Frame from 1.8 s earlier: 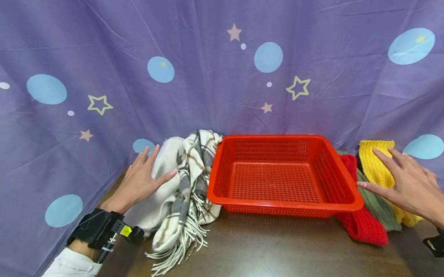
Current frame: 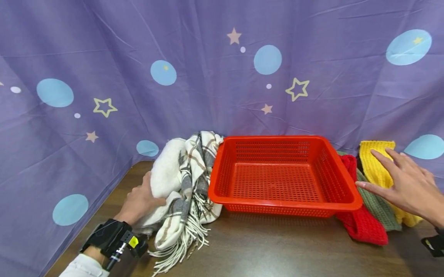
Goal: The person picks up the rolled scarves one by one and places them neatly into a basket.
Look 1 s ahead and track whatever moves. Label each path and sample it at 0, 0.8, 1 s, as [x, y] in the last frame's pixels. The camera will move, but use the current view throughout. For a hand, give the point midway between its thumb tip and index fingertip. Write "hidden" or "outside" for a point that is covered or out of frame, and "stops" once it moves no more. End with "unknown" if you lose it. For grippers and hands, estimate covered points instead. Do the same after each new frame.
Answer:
white fuzzy scarf: [164, 180] [146, 142] [156, 128]
left hand: [152, 186] [126, 145] [135, 135]
right hand: [362, 166] [353, 151] [343, 145]

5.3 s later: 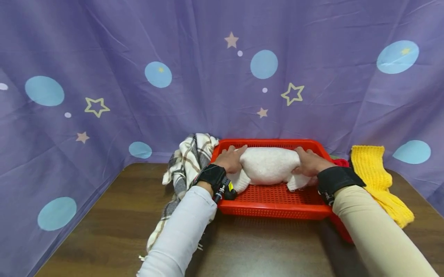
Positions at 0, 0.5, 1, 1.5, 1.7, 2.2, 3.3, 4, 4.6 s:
left hand: [238, 154] [235, 147] [230, 176] stops
right hand: [289, 163] [291, 151] [304, 172] [303, 181] stops

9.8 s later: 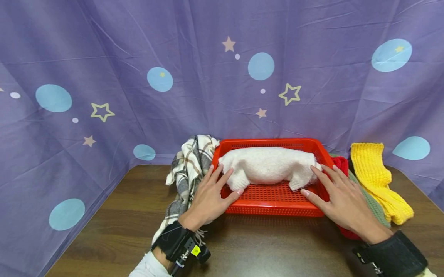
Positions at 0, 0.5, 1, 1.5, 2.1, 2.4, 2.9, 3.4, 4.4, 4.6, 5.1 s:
plaid fringed scarf: [187, 182] [187, 182] [187, 182] [187, 182] [187, 182] [187, 182] [192, 170] [193, 170] [179, 157] [177, 151] [193, 141]

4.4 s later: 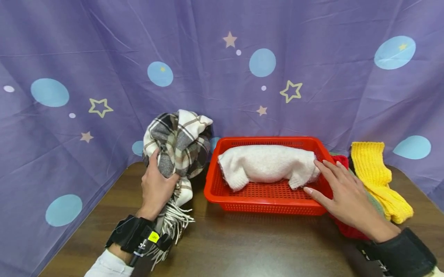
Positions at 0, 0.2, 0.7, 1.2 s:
plaid fringed scarf: [179, 154] [176, 147] [195, 135] [250, 136]
left hand: [162, 160] [160, 154] [175, 143] [220, 140]
right hand: [306, 176] [306, 173] [304, 158] [288, 135]

